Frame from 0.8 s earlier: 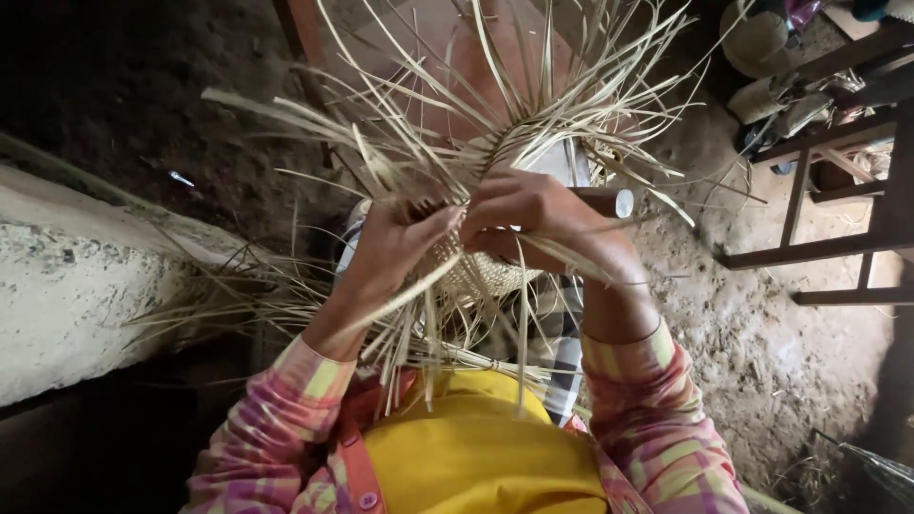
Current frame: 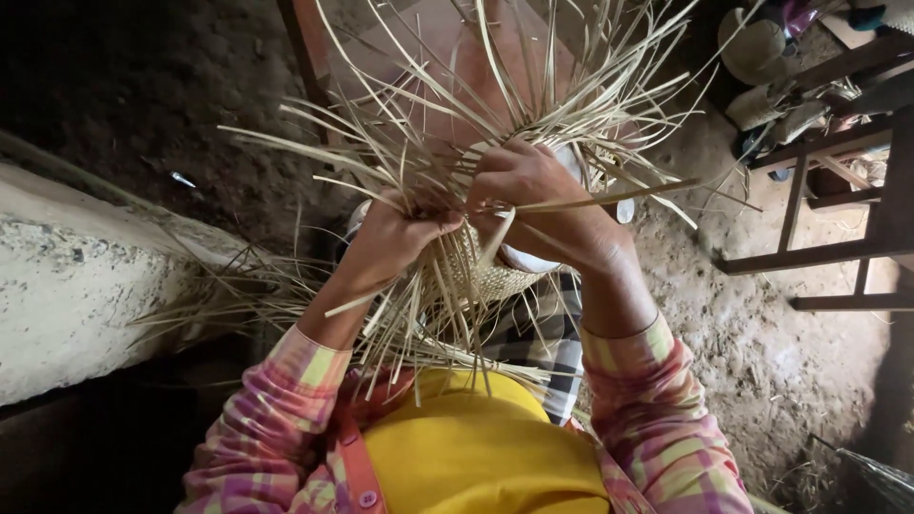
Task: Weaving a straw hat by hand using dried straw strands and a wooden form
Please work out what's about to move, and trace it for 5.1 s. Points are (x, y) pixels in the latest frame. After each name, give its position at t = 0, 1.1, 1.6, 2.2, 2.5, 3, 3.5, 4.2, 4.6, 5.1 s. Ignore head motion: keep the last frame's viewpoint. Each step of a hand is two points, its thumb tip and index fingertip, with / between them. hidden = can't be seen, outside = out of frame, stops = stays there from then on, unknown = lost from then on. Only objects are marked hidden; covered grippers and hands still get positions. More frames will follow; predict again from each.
left hand: (465, 224)/(466, 220) (469, 205)/(466, 220) (468, 210)/(466, 192) (480, 199)/(479, 195) (477, 213)/(470, 210) (482, 196)/(482, 204) (473, 217)/(470, 204) (474, 205)/(471, 212) (484, 203)/(471, 208) (482, 197)/(475, 196)
right hand: (473, 222)/(476, 212) (448, 203)/(460, 203) (424, 189)/(437, 184) (473, 238)/(470, 236) (483, 219)/(478, 206) (460, 203)/(475, 205) (466, 204)/(475, 204) (466, 201)/(475, 191) (465, 201)/(480, 193) (490, 208)/(500, 207)

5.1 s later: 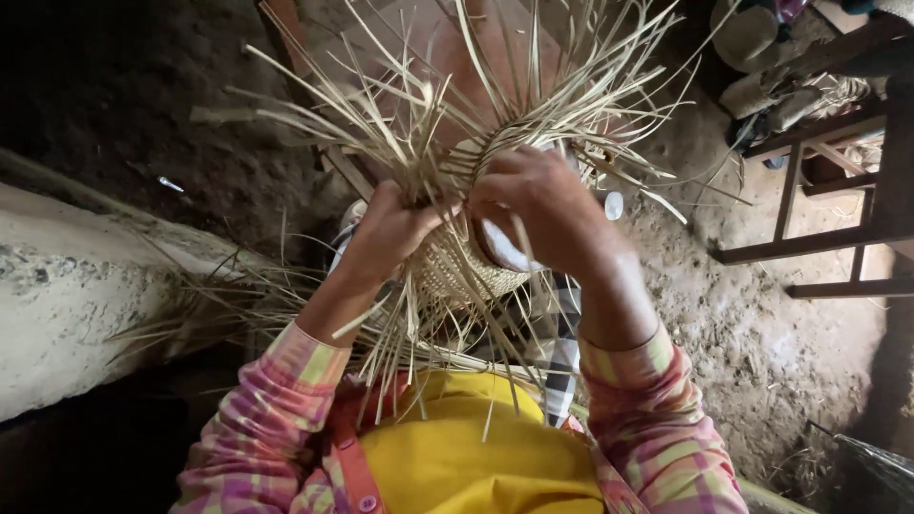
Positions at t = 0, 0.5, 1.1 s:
right hand: (477, 211)/(487, 210) (463, 180)/(469, 177) (480, 207)/(482, 208)

